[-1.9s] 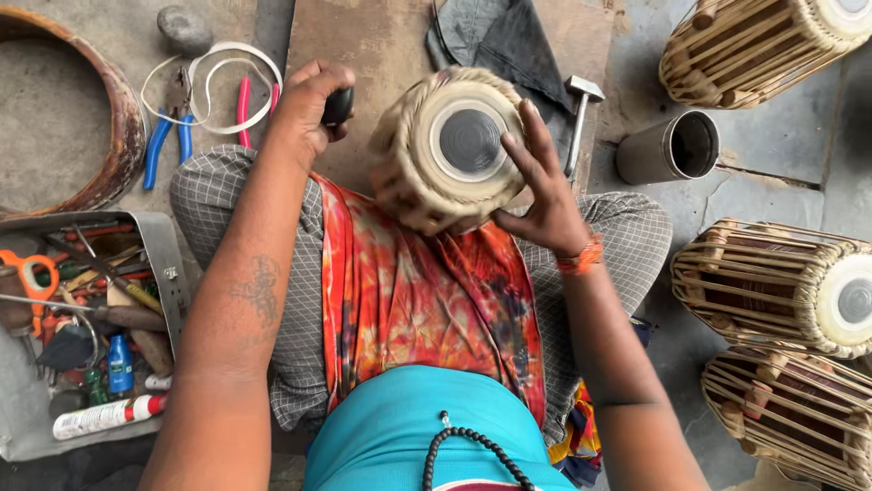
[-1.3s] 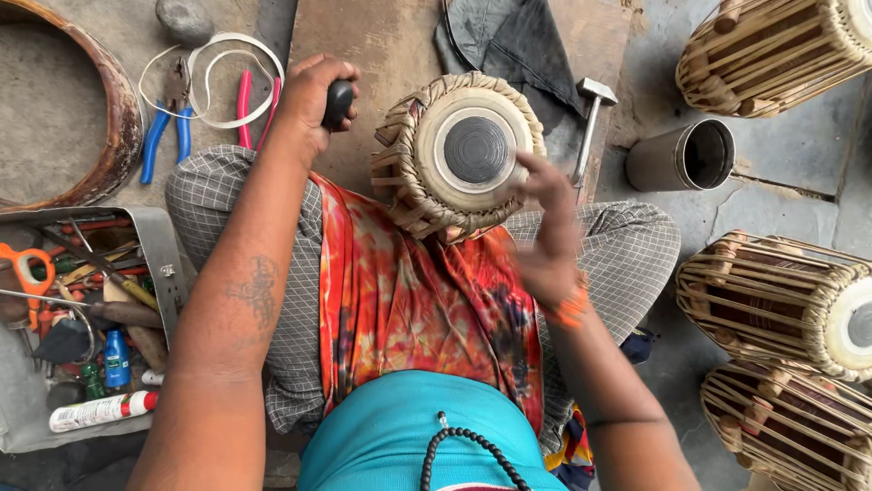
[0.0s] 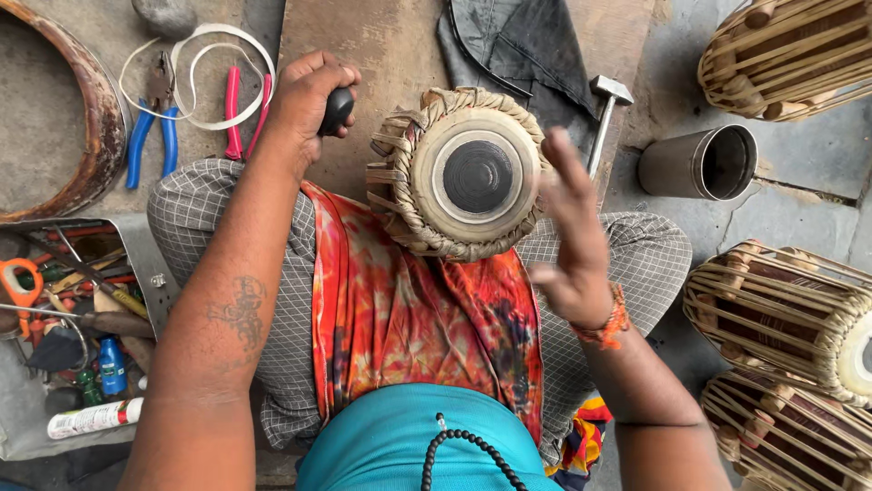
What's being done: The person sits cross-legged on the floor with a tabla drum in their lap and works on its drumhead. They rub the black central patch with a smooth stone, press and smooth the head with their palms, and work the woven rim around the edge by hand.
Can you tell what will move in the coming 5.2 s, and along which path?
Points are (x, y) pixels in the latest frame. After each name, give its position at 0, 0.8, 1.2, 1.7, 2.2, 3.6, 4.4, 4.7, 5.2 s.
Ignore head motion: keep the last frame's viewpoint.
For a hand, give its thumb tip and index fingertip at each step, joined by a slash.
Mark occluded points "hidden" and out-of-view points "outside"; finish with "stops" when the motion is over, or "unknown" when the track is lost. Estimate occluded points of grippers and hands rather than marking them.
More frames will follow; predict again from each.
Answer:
tabla drum with black patch and woven rim: (461, 172) (461, 172) (461, 172) (461, 172) (461, 172) (445, 166) (443, 154) (442, 160) (447, 167)
smooth black polishing stone: (337, 110) (334, 117) (332, 104) (366, 115) (452, 50) hidden hidden hidden hidden
left hand: (346, 70)/(345, 81) (345, 79)/(349, 86) (337, 71)/(342, 71) (375, 65)/(374, 55) (456, 50)/(453, 34) (522, 117)/(499, 114) (513, 111)/(489, 122) (517, 111)/(503, 113) (510, 97)/(490, 109)
right hand: (492, 267)/(508, 176) (492, 273)/(502, 183) (480, 225)/(495, 145) (429, 286)/(438, 209) (470, 246)/(487, 181) (511, 116)/(498, 85) outside (509, 101)/(501, 66) (515, 110)/(503, 75)

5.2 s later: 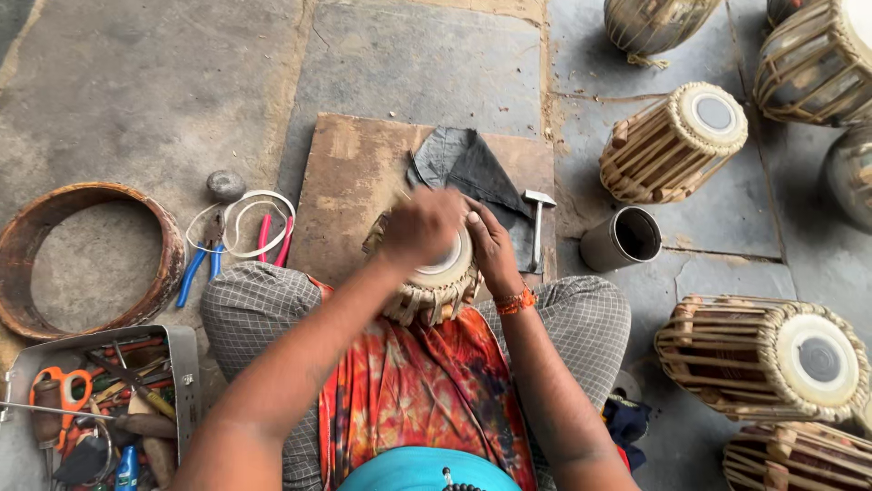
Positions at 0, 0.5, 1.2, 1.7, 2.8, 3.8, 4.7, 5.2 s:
left hand: (461, 206)/(450, 217) (467, 211)/(462, 218) (475, 219)/(465, 213) (454, 186)/(448, 187) (471, 195)/(455, 192) (477, 196)/(459, 192) (473, 178)/(458, 182) (500, 205)/(489, 158)
right hand: (470, 218)/(459, 197) (472, 216)/(459, 199) (472, 215)/(464, 198) (481, 215)/(468, 200) (482, 218)/(470, 201) (481, 217)/(470, 201) (484, 221)/(475, 203) (453, 250)/(469, 213)

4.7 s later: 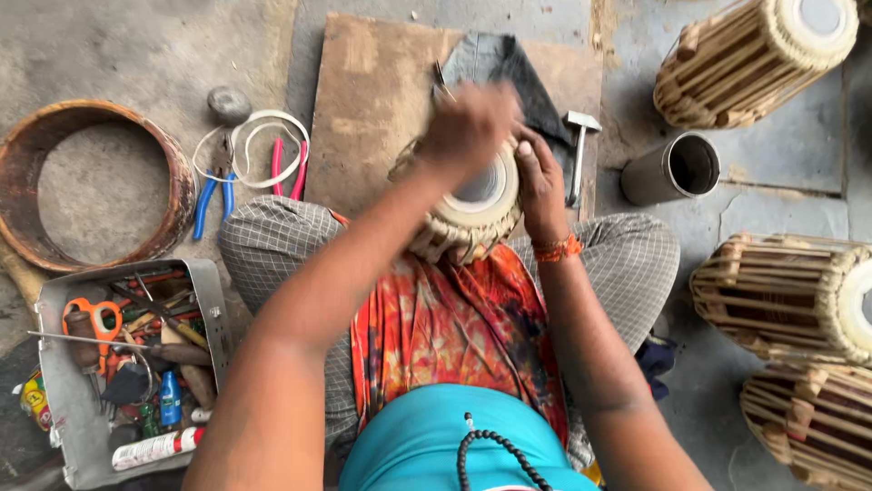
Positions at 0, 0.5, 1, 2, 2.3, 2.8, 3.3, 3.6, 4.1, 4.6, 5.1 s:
tabla drum with black patch and woven rim: (459, 199) (453, 202) (459, 200) (473, 193) (469, 197) (462, 206) (475, 194) (475, 195) (465, 204) (476, 194) (460, 204)
left hand: (512, 97)/(495, 102) (546, 130)/(534, 71) (471, 124)/(487, 132) (462, 116)/(461, 118) (468, 131)/(480, 131) (467, 134)/(474, 130) (464, 133)/(470, 132) (461, 133)/(467, 132) (456, 116)/(437, 129) (467, 130)/(480, 133) (459, 117)/(467, 129)
right hand: (521, 148)/(510, 127) (487, 182)/(508, 139) (455, 178)/(474, 171) (429, 210)/(448, 198) (461, 176)/(478, 167) (460, 177)/(468, 159) (455, 220)/(454, 206) (439, 215)/(451, 201) (448, 158)/(464, 147) (438, 220)/(444, 208) (451, 184)/(447, 164)

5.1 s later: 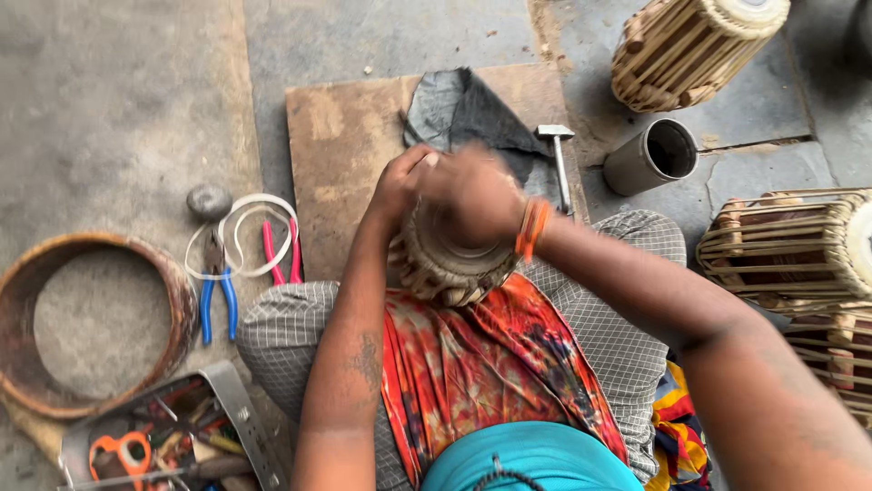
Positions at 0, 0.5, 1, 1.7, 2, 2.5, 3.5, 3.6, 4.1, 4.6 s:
left hand: (433, 156)/(443, 165) (428, 157)/(429, 171) (425, 157)/(420, 172) (441, 163)/(452, 171) (434, 166)/(438, 178) (428, 164)/(423, 178) (419, 171)/(414, 185) (426, 171)/(431, 176) (432, 175)/(446, 174) (433, 179)/(447, 174)
right hand: (441, 223)/(433, 205) (427, 238)/(429, 223) (434, 250)/(428, 232) (420, 299)/(431, 270) (421, 271)/(434, 250) (444, 235)/(439, 218) (424, 229)/(436, 211) (430, 278)/(427, 261) (429, 290)/(427, 277) (419, 258)/(432, 235)

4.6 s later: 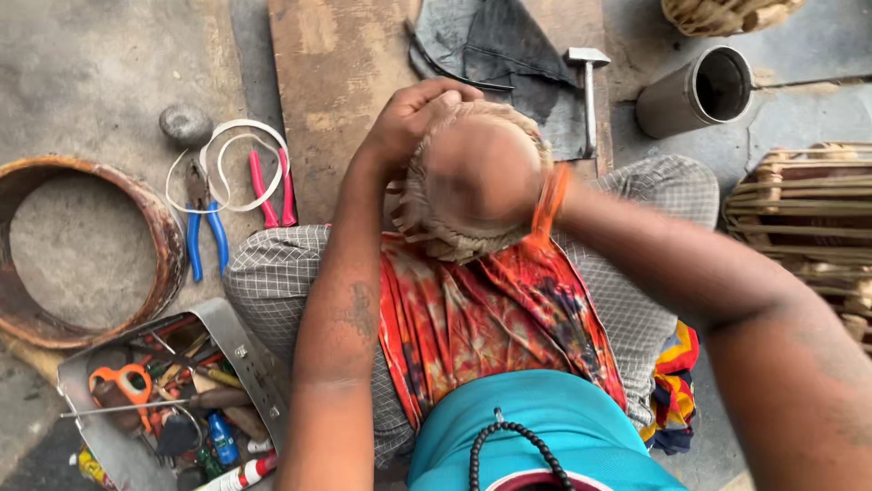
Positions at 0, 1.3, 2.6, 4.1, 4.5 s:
smooth black polishing stone: hidden (488, 139) hidden (581, 175) (580, 174)
left hand: (443, 98)/(459, 93) (459, 103)/(450, 95) (440, 97)/(435, 116) (481, 291)/(465, 231) (510, 283)/(502, 203)
right hand: (424, 192)/(440, 166) (465, 189)/(468, 165) (422, 227)/(426, 205) (611, 112)/(589, 140) (612, 115)/(590, 139)

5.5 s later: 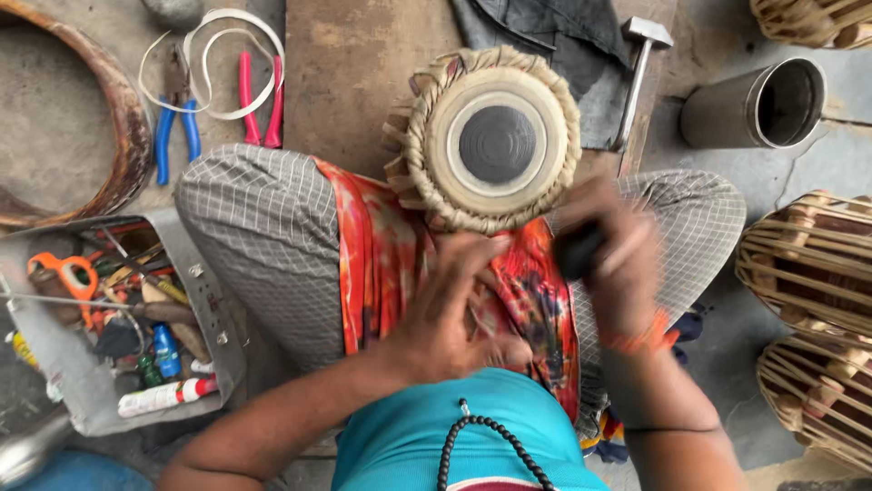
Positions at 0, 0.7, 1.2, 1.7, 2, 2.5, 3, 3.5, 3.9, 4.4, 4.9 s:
smooth black polishing stone: (579, 250) (392, 213) (362, 195) (332, 40) (346, 50) (356, 49) (361, 45) (368, 44) (367, 37) (396, 30) (412, 28)
left hand: (508, 347)/(490, 246) (423, 217)/(384, 150) (395, 202)/(387, 178) outside/(331, 7) (340, 3)/(344, 20) (356, 7)/(356, 22) (369, 3)/(359, 11) (386, 10)/(371, 8) (389, 15)/(381, 13) (423, 30)/(406, 17) (429, 28)/(416, 10)
right hand: (631, 228)/(580, 205) (500, 237)/(497, 178) (508, 203)/(539, 128) (490, 222)/(493, 157) (575, 220)/(567, 133) (494, 256)/(500, 175) (502, 225)/(507, 162) (505, 225)/(498, 167) (590, 130)/(601, 81) outside unknown

